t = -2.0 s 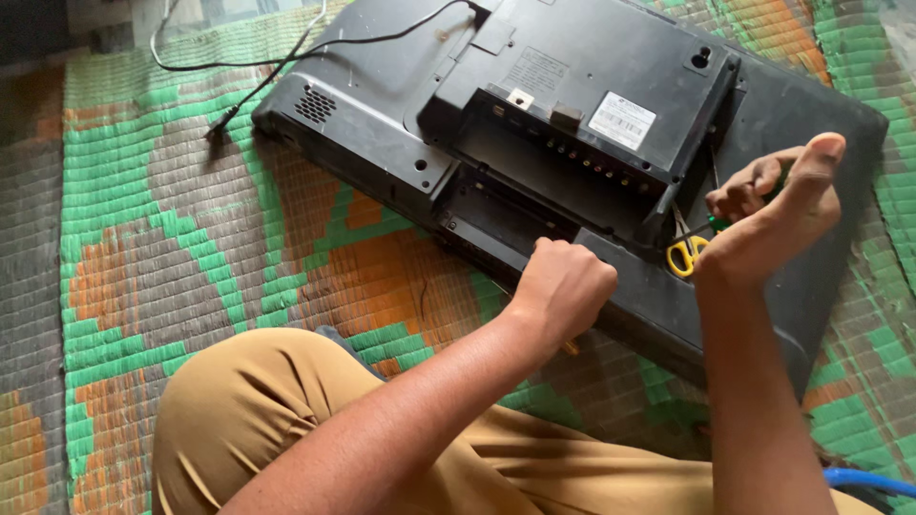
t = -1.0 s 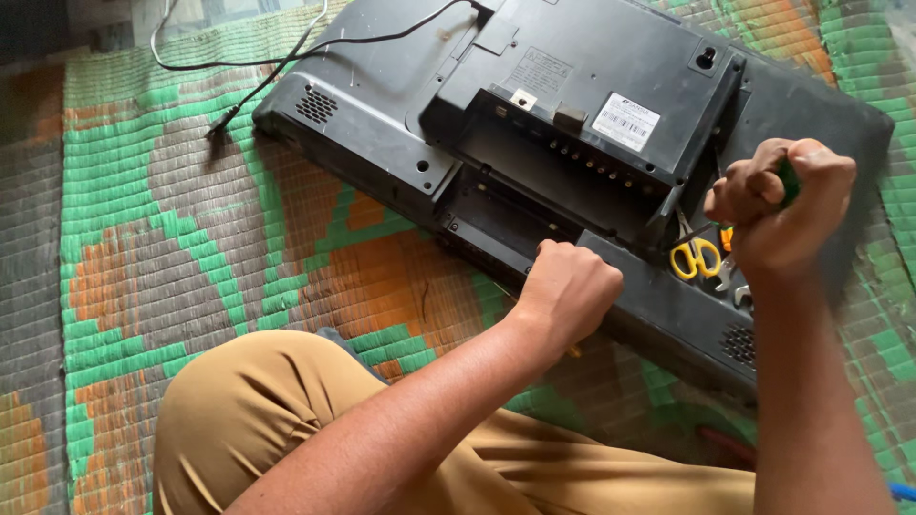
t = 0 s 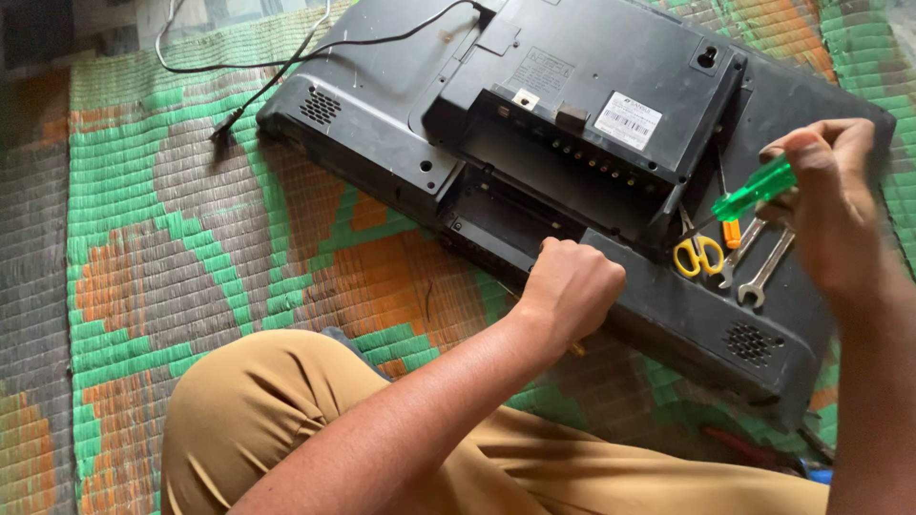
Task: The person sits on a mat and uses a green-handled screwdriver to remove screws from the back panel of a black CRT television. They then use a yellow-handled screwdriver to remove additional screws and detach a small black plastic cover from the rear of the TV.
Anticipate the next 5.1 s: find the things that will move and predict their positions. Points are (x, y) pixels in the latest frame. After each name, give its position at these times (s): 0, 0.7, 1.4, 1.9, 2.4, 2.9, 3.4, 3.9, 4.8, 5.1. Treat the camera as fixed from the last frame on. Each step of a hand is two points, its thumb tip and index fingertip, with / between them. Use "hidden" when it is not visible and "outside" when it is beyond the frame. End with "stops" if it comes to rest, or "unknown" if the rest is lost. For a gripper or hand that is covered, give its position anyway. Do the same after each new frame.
green-handled screwdriver: (737, 202) (744, 206) (734, 203) (738, 210) (744, 205) (737, 214) (739, 213) (747, 205) (745, 187) (755, 190)
yellow-handled scissors: (694, 248) (694, 248) (694, 248) (694, 248) (694, 248) (694, 248) (694, 248) (694, 248) (736, 251) (733, 255)
orange-yellow-handled screwdriver: (728, 222) (728, 222) (728, 222) (728, 222) (728, 222) (728, 222) (728, 222) (739, 219) (750, 215) (754, 233)
steel open-end wrench: (770, 263) (770, 263) (770, 263) (770, 263) (770, 263) (770, 263) (770, 263) (770, 263) (793, 227) (774, 290)
steel open-end wrench: (741, 249) (741, 249) (741, 249) (741, 249) (741, 249) (741, 249) (741, 249) (741, 249) (776, 213) (768, 262)
left hand: (586, 290)/(583, 302) (585, 289)/(584, 297) (585, 290)/(584, 298) (590, 289)/(589, 297) (590, 295)/(589, 300) (591, 292)/(590, 300) (594, 293)/(592, 299) (758, 225)/(755, 183) (747, 207)/(737, 173) (752, 209)/(745, 177)
right hand: (807, 136)/(806, 144) (767, 174)/(804, 142) (731, 168)/(761, 143) (764, 178)/(767, 166) (779, 178)/(814, 137) (755, 161)/(779, 144) (757, 169)/(780, 136) (759, 166)/(794, 159) (703, 247)/(720, 233) (791, 202)/(795, 183)

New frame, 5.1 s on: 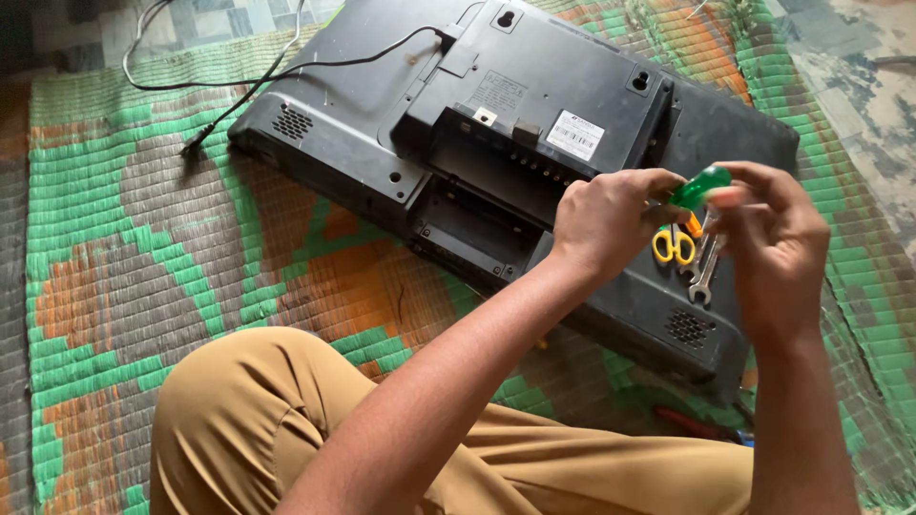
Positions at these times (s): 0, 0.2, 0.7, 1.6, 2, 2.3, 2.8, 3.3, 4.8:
green-handled screwdriver: (690, 195) (681, 205) (689, 217) (688, 221) (685, 224) (673, 221) (685, 227) (683, 219) (684, 217)
left hand: (688, 211)/(681, 183) (670, 229)/(667, 200) (568, 345)/(564, 300) (578, 331)/(568, 308) (570, 320)/(567, 305) (567, 319)/(567, 304) (568, 318)/(569, 303) (571, 320)/(571, 309) (566, 316)/(567, 300)
right hand: (718, 204)/(722, 188) (690, 189)/(707, 162) (727, 202)/(711, 171) (714, 206)/(711, 172) (710, 205)/(701, 182) (694, 199)/(729, 165) (705, 189)/(727, 170) (711, 208)/(719, 165) (710, 193)/(712, 163)

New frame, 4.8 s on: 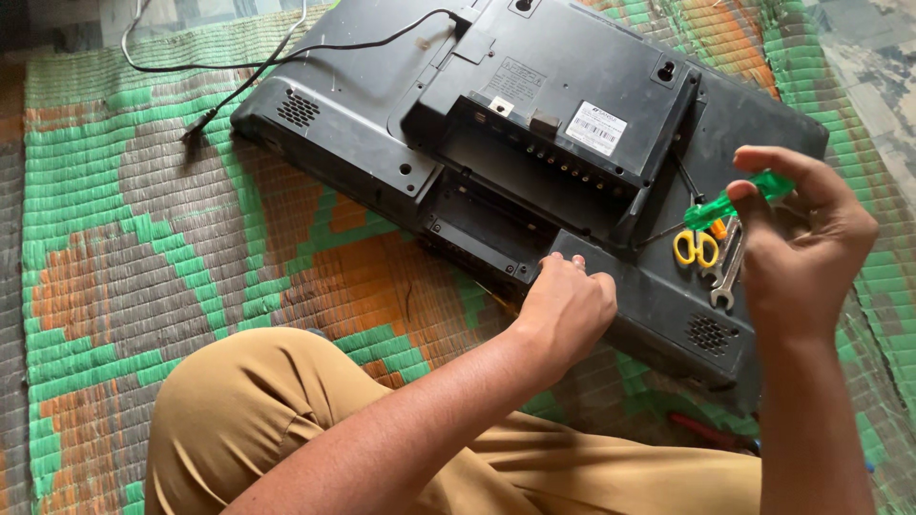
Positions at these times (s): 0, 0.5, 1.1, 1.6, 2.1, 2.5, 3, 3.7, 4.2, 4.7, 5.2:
green-handled screwdriver: (711, 210) (709, 205) (721, 218) (788, 224) (778, 264) (777, 269) (775, 273) (673, 246) (627, 230) (607, 203) (604, 189)
yellow-handled scissors: (694, 245) (694, 245) (694, 245) (694, 245) (694, 245) (694, 245) (694, 245) (694, 245) (702, 231) (724, 246) (724, 246)
orange-yellow-handled screwdriver: (713, 222) (713, 222) (713, 222) (713, 222) (713, 222) (713, 222) (713, 222) (713, 222) (718, 197) stops
steel open-end wrench: (731, 272) (731, 272) (731, 272) (731, 272) (731, 272) (731, 272) (731, 272) (731, 272) (754, 216) (739, 252) (739, 252)
steel open-end wrench: (724, 253) (724, 253) (724, 253) (724, 253) (724, 253) (724, 253) (724, 253) (724, 253) (741, 199) (739, 213) (739, 213)
small screw: hidden hidden (639, 245) (656, 235) (637, 238) (596, 203) hidden hidden hidden hidden hidden
left hand: (580, 311)/(581, 295) (580, 313)/(579, 294) (580, 314)/(581, 296) (593, 315)/(586, 300) (644, 251)/(637, 217) (589, 207)/(594, 199) (526, 181)/(528, 157) (637, 267)/(636, 270) (606, 248)/(605, 263) (592, 233)/(597, 243) (591, 220)/(598, 230)
right hand: (740, 185)/(744, 152) (751, 195)/(790, 154) (758, 189)/(773, 170) (864, 204)/(880, 181) (859, 267)/(865, 262) (854, 278)/(866, 272) (859, 274)/(868, 264) (763, 245)/(752, 224) (673, 255)/(686, 220) (627, 243)/(638, 228) (607, 214)/(636, 226)

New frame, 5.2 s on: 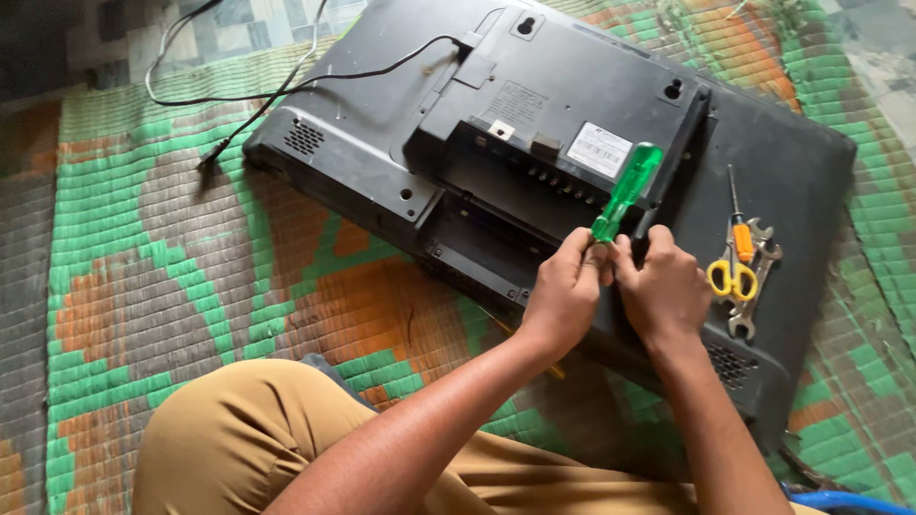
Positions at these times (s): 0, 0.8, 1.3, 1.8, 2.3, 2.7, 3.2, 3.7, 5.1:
green-handled screwdriver: (613, 215) (578, 195) (581, 202) (567, 198) (562, 182) (524, 170) (518, 169) (515, 168) (510, 172)
left hand: (600, 246)/(607, 256) (571, 229)/(570, 230) (557, 255)/(554, 230) (535, 244)/(535, 199) (540, 240)/(543, 197) (533, 230)/(533, 201) (527, 226)/(528, 202) (525, 227)/(526, 199) (524, 234)/(522, 202)
right hand: (617, 238)/(647, 250) (622, 224)/(649, 245) (628, 217)/(653, 242) (634, 218)/(659, 241) (638, 219)/(656, 245) (639, 220)/(656, 250) (637, 221)/(656, 249) (639, 221)/(658, 247) (628, 233)/(667, 233)

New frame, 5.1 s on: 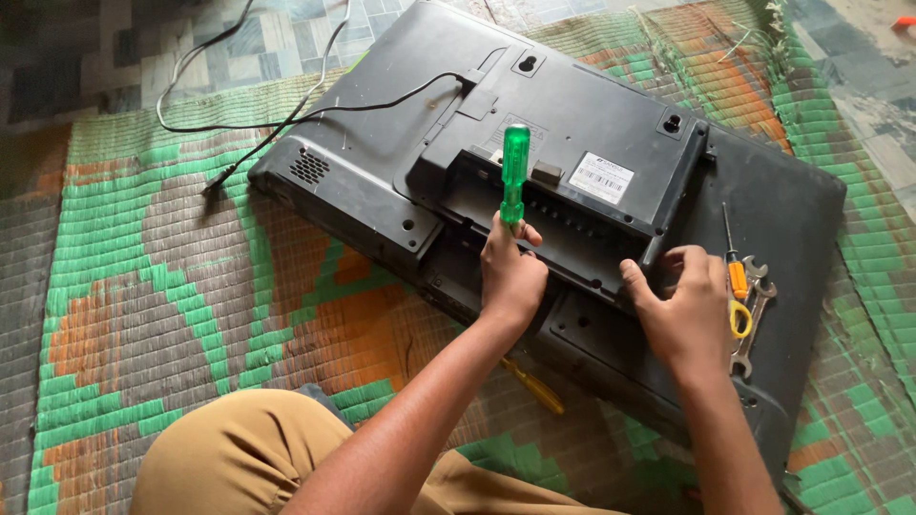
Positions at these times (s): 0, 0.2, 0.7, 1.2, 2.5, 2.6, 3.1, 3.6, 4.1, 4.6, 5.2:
green-handled screwdriver: (512, 200) (512, 198) (507, 195) (509, 189) (512, 199) (515, 200) (531, 215) (525, 209) (496, 180) (487, 173) (455, 149)
black plastic TV rear cover: (561, 160) (562, 161) (558, 161) (563, 161) (560, 164) (559, 164) (561, 171) (563, 176) (572, 183) (606, 198) (600, 189)
left hand: (525, 261)/(523, 230) (526, 260)/(521, 226) (523, 255)/(520, 224) (526, 252)/(521, 222) (524, 258)/(521, 230) (524, 259)/(522, 235) (532, 265)/(539, 256) (528, 259)/(529, 243) (501, 230)/(505, 217) (491, 219)/(495, 207) (471, 192)/(471, 181)
right hand: (628, 263)/(666, 263) (648, 260)/(644, 266) (662, 258)/(652, 256) (669, 254)/(659, 250) (655, 259)/(646, 257) (653, 259)/(645, 258) (649, 266)/(655, 262) (649, 271)/(659, 271) (674, 285)/(693, 285) (716, 291)/(732, 291) (715, 284)/(735, 283)

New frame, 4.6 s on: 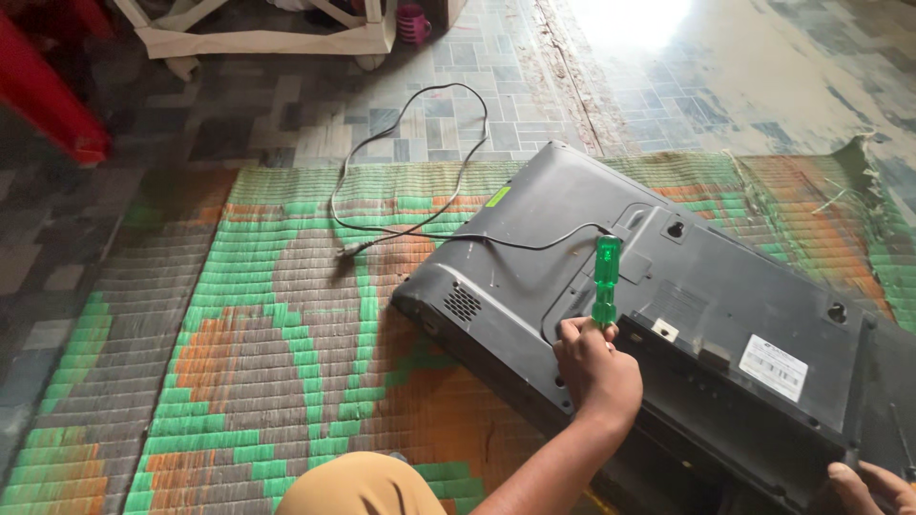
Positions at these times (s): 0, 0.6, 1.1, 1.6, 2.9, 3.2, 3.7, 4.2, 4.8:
green-handled screwdriver: (605, 302) (574, 270) (564, 259) (546, 245) (551, 242) (555, 243) (575, 259) (589, 270) (591, 275)
black plastic TV rear cover: (716, 336) (710, 326) (716, 321) (715, 329) (708, 332) (704, 329) (707, 330) (698, 324) (691, 324)
left hand: (604, 350)/(610, 339) (584, 316)/(587, 307) (576, 306)/(580, 300) (563, 296)/(563, 288) (570, 292)/(567, 286) (575, 292)/(570, 287) (582, 310)/(584, 303) (585, 323)/(592, 318) (584, 324)/(593, 321)
right hand: (823, 451)/(839, 452) (825, 445)/(844, 445) (847, 450)/(861, 447) (853, 449)/(877, 446) (807, 466)/(823, 447) (856, 464)/(830, 452) (817, 482)/(820, 473) (810, 481)/(814, 458) (813, 506)/(817, 491)

